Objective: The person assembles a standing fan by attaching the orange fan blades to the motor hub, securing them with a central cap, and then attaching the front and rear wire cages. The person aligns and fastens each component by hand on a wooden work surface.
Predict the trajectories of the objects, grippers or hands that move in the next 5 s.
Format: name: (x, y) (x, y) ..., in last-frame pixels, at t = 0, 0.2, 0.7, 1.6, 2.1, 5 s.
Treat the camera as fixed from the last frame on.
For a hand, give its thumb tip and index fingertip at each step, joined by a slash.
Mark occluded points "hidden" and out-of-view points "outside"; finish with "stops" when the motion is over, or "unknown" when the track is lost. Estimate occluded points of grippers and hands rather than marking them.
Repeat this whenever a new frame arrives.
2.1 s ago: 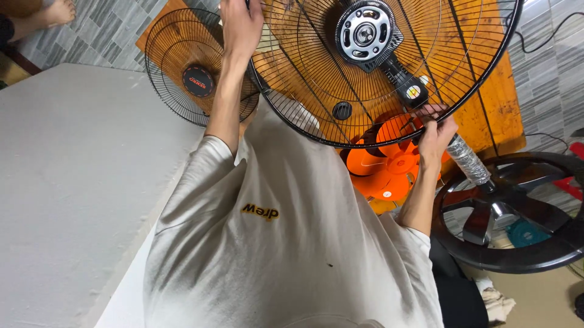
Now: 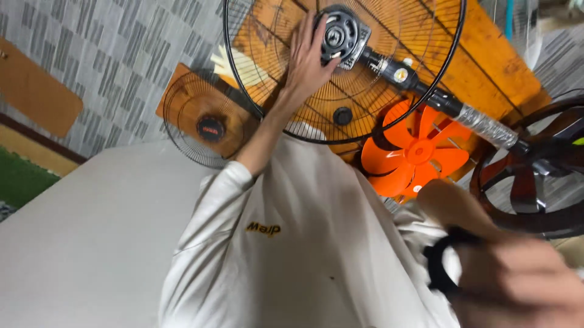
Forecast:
large black rear wire cage: (343, 29) (333, 28) (333, 28) (333, 28) (330, 31) (339, 39)
black plastic locking ring: hidden (382, 98) (334, 66) (324, 38) (329, 37) hidden
left hand: (339, 50)/(325, 13) (334, 71)/(341, 63) (326, 72)/(337, 65) (313, 55)/(316, 20) (309, 50)/(318, 18) (327, 35)/(322, 19)

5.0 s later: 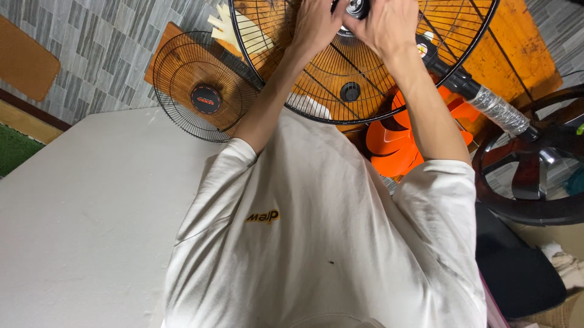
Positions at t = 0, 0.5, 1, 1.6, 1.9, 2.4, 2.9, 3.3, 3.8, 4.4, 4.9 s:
large black rear wire cage: (361, 7) (362, 5) (363, 3) (362, 2) (363, 0) outside outside outside outside (345, 18) (339, 8)
black plastic locking ring: hidden hidden (353, 5) (352, 5) (350, 5) outside (353, 4) (351, 4) (340, 12) (348, 4) outside

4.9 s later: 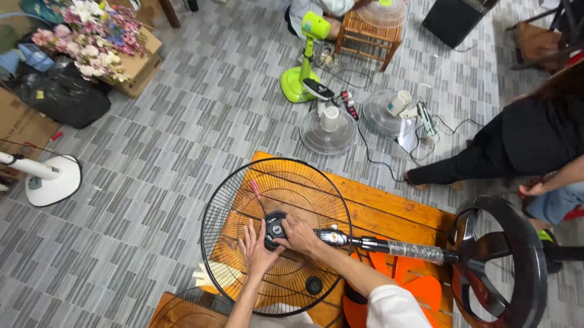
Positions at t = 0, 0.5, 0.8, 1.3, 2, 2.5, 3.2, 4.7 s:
large black rear wire cage: (276, 237) (282, 233) (283, 225) (287, 228) (276, 227) (284, 231) (274, 234) (271, 222)
orange fan blade: (391, 290) (391, 290) (391, 290) (391, 290) (391, 290) (401, 295) outside (270, 231)
left hand: (287, 247)/(263, 221) (285, 248)/(268, 221) (287, 252)/(264, 223) (293, 248)/(265, 224) (286, 244)/(263, 224) (258, 285)/(267, 283) (257, 286)/(261, 296) (222, 283)/(220, 277)
right hand: (272, 243)/(284, 225) (285, 244)/(289, 232) (278, 246)/(281, 225) (274, 243)/(285, 224) (375, 298)/(373, 294) (401, 315)/(405, 281) outside/(423, 314) (278, 248)/(260, 214)

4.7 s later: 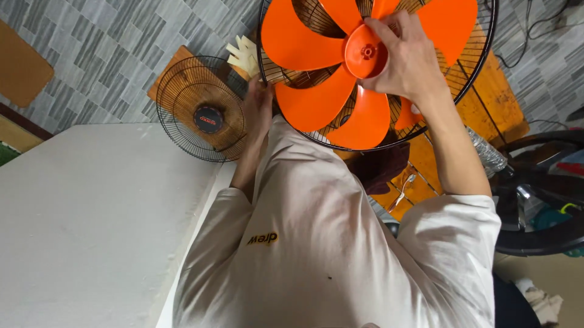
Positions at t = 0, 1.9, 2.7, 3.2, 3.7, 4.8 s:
large black rear wire cage: (376, 38) (367, 63) stops
orange fan blade: (367, 52) (362, 82) (362, 82) (368, 45) (363, 46) (357, 50)
round black blade cap: hidden hidden (344, 123) (401, 92) (363, 39) (356, 44)
left hand: (269, 83)/(264, 72) (222, 114)/(223, 113) (303, 99)/(299, 105) (376, 64)/(361, 6) (372, 71)/(363, 17) (368, 73)/(359, 18)

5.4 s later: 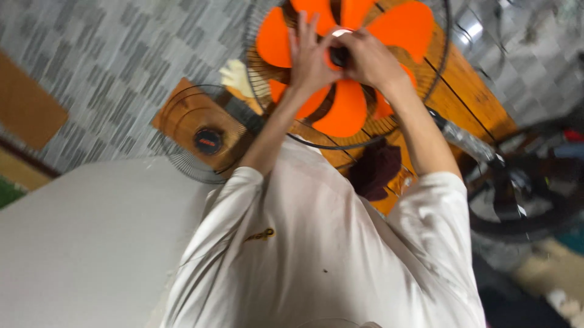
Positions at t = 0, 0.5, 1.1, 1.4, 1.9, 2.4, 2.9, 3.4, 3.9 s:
right hand: (341, 72)/(330, 45) (338, 60)/(346, 43) (339, 63)/(345, 40) (342, 66)/(343, 43) (341, 63)/(344, 38) (342, 57)/(353, 47) (343, 64)/(345, 39) (337, 61)/(349, 41) (342, 65)/(339, 37)

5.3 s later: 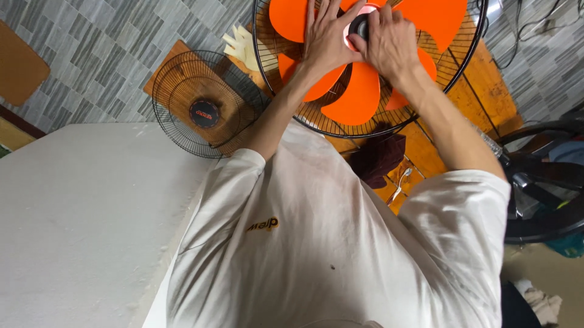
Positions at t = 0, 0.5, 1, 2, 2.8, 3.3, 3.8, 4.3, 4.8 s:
orange fan blade: (365, 29) (366, 27) (366, 26) (364, 25) (368, 23) (371, 22) (372, 27) (379, 31) (384, 30)
round black blade cap: (360, 28) (362, 25) (358, 24) (357, 22) (357, 22) (354, 22) (372, 29) (374, 30) (368, 26)
left hand: (365, 46)/outside (379, 56)/outside (362, 64)/outside (376, 54)/outside (370, 42)/(353, 18) (386, 49)/(363, 3) (372, 36)/(376, 13) (373, 40)/(378, 17) (374, 38)/(357, 15)
right hand: (349, 32)/(378, 17) (344, 32)/(383, 24) (348, 30)/(382, 30) (349, 25)/(377, 32) (345, 25)/(366, 36) (343, 22)/(370, 32) (471, 59)/(481, 57) (421, 92)/(454, 90) (415, 89)/(406, 104)

